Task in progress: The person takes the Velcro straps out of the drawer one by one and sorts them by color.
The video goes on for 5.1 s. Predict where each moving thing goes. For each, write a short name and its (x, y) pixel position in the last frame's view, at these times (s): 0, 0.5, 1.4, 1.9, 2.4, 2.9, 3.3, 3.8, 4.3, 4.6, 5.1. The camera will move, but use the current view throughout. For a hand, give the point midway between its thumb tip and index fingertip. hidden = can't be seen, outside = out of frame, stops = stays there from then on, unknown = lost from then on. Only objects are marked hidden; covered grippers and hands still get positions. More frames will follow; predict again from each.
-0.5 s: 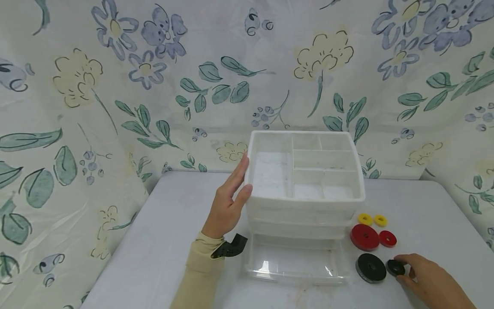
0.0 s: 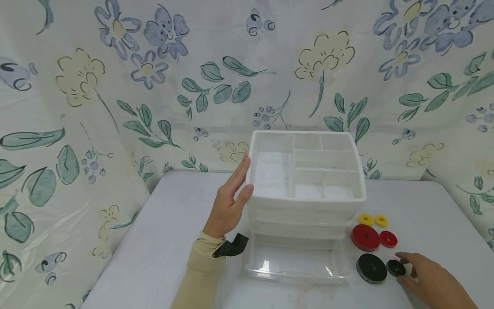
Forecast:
clear plastic drawer: (296, 260) (296, 260) (296, 260) (296, 260) (296, 260) (296, 260) (296, 260) (297, 259) (297, 255) (297, 252) (297, 246)
right hand: (383, 273) (378, 263) (338, 254) (319, 263) (306, 272) (293, 277) (289, 276) (288, 277) (288, 270) (290, 265) (292, 258)

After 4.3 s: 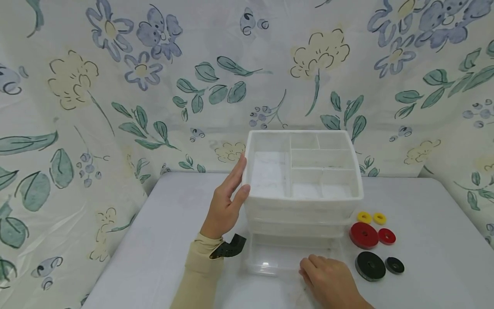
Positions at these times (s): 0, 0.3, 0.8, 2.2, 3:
clear plastic drawer: (295, 255) (295, 251) (295, 245) (294, 238) (295, 238)
right hand: (286, 270) (288, 265) (289, 257) (290, 240) unknown

